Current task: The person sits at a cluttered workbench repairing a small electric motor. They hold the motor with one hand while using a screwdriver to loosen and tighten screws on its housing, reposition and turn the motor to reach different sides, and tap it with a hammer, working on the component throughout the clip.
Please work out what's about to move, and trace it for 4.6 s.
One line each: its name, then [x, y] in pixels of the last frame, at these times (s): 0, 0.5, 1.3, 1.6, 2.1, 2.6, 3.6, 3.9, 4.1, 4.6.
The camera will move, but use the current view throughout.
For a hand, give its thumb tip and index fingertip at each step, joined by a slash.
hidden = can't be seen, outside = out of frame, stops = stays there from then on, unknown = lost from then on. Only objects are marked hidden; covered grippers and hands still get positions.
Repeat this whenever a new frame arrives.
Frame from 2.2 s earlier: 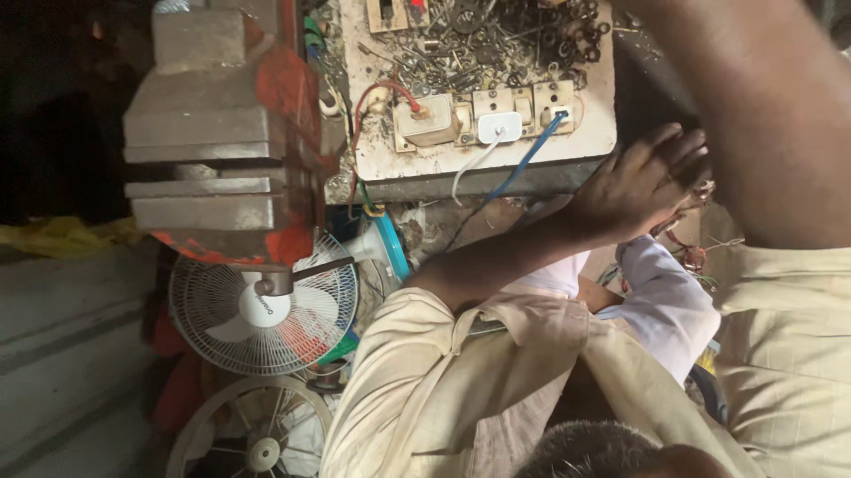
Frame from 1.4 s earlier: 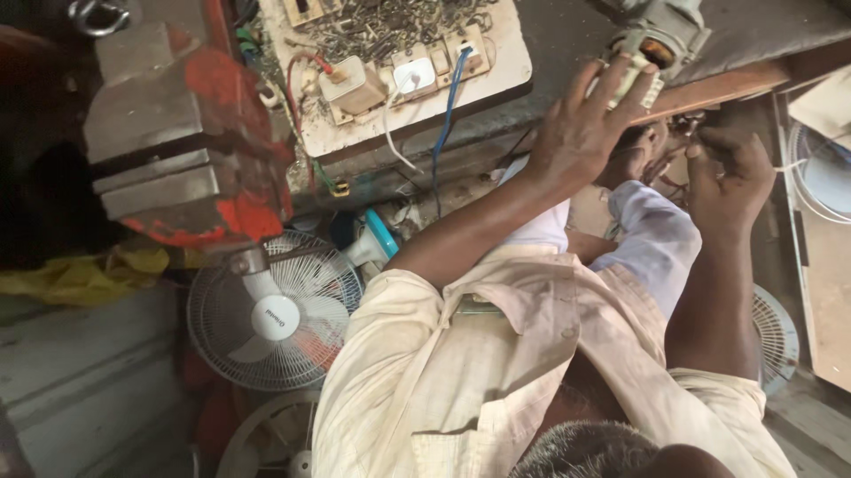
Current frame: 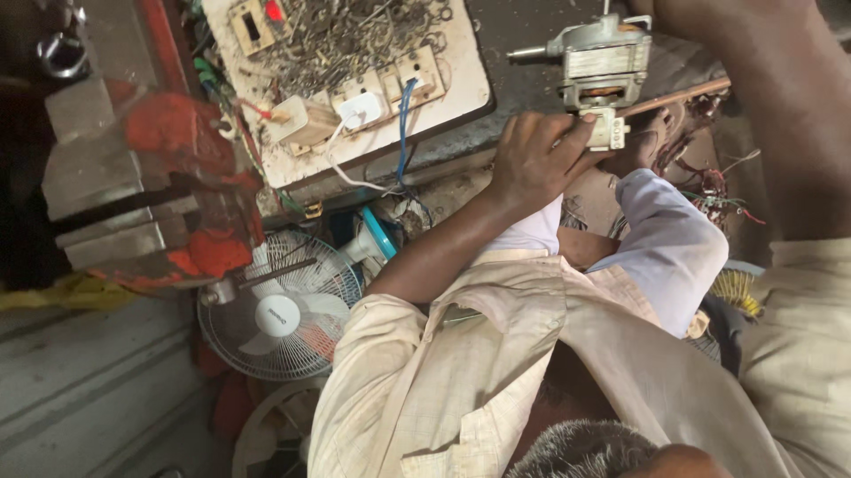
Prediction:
small metal electric motor with white connector: [602, 66] [646, 27] [633, 19] [639, 21] [629, 3] outside [640, 6] outside outside [617, 3]
green-handled screwdriver: hidden hidden hidden hidden hidden hidden hidden [402, 16] outside [389, 1]
left hand: [600, 157]/[594, 117] [671, 110]/[673, 69] [613, 118]/[638, 76] [621, 122]/[641, 94] [626, 106]/[639, 76] [644, 107]/[628, 40] [650, 108]/[642, 22] [627, 110]/[620, 44] [611, 107]/[608, 49] [592, 89]/[609, 33]

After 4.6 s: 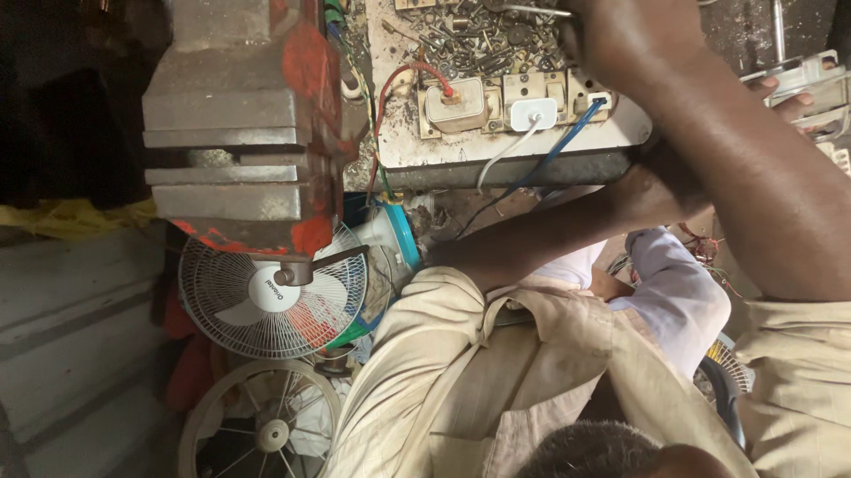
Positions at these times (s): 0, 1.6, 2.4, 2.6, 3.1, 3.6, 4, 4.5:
small metal electric motor with white connector: [811, 98] [783, 143] [793, 135] [793, 133] [798, 132] [800, 130] [798, 132] [791, 145]
green-handled screwdriver: [561, 13] outside [722, 291] [722, 296] [771, 268] [773, 180] stops
left hand: [745, 169]/[787, 123] [735, 209]/[759, 121] [730, 193]/[766, 104] [737, 168]/[752, 104] [749, 166]/[750, 113] [750, 165]/[755, 112] [749, 166]/[757, 115] [740, 164]/[755, 116]
right hand: [573, 29]/[581, 15] outside [699, 283]/[698, 283] [697, 289]/[699, 286] [736, 261]/[750, 251] [764, 185]/[782, 186] [762, 188]/[778, 185] [767, 195]/[786, 181]

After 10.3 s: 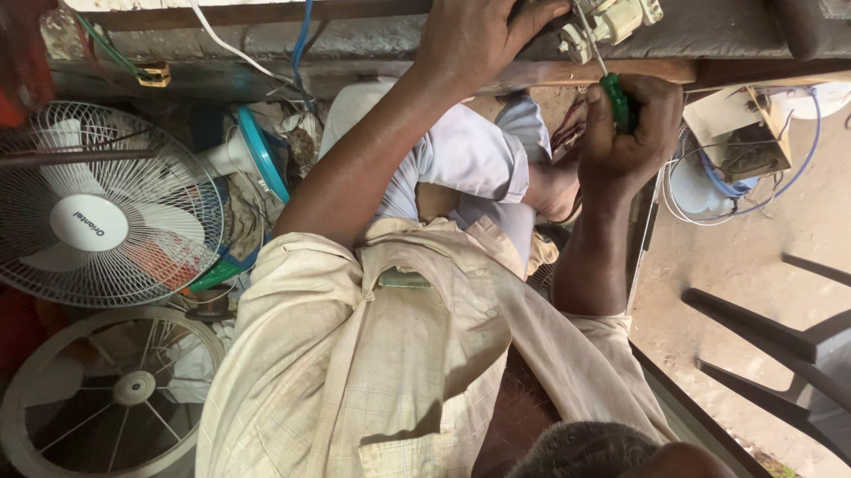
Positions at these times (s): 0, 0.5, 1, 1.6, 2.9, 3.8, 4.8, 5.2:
green-handled screwdriver: [608, 80] [609, 77] [610, 67] [607, 59] [586, 65] [583, 70] [579, 67] [595, 71]
right hand: [595, 87]/[619, 86] [592, 80]/[619, 81] [603, 73]/[621, 74] [603, 56]/[615, 60] [578, 70]/[598, 77] [574, 80]/[600, 82] [571, 81]/[611, 69] [612, 72]/[656, 65]

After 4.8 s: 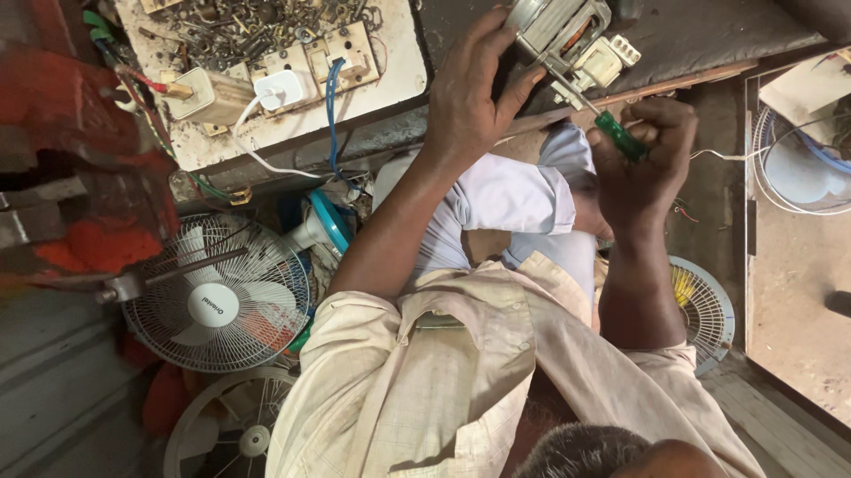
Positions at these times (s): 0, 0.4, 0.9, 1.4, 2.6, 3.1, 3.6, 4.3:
small metal electric motor with white connector: [564, 27] [554, 34] [549, 32] [549, 30] [547, 34] [553, 36] stops
green-handled screwdriver: [598, 116] [617, 114] [637, 61] [637, 62] [643, 60] [640, 60] [642, 52] [627, 43]
left hand: [537, 74]/[509, 25] [531, 75]/[506, 27] [526, 78]/[500, 34] [526, 77]/[502, 32] [523, 79]/[499, 33] [529, 75]/[504, 35] [527, 73]/[499, 36] outside
right hand: [593, 130]/[632, 111] [634, 112]/[683, 95] [646, 71]/[705, 46] [646, 73]/[704, 48] [645, 71]/[695, 54] [681, 58]/[675, 60] [667, 58]/[676, 61] [668, 38]/[652, 86]

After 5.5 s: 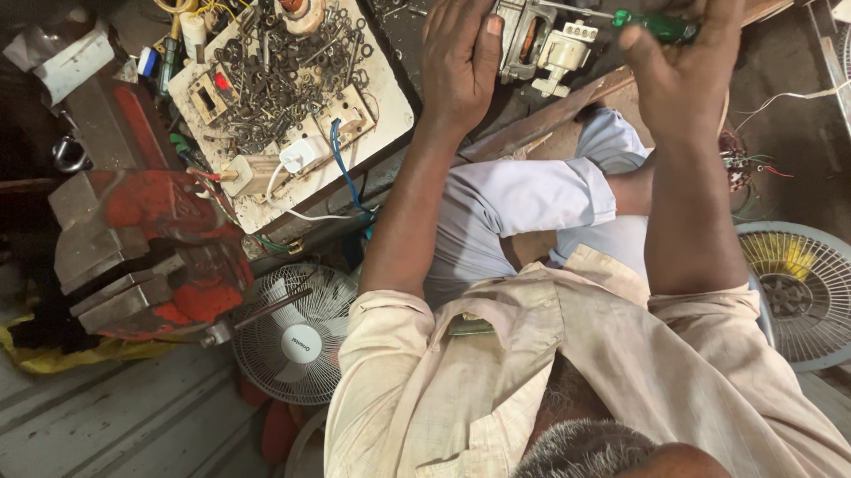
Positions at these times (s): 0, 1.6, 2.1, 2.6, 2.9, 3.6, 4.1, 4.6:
green-handled screwdriver: [620, 19] hidden hidden hidden hidden hidden [650, 59] [650, 80]
hammer with dark handle: hidden hidden [625, 60] [622, 74] [606, 82] [577, 34] [557, 1] [557, 1]
left hand: [493, 24]/outside [549, 73]/outside [543, 76]/outside [541, 72]/outside [542, 70]/outside [545, 94]/outside stops

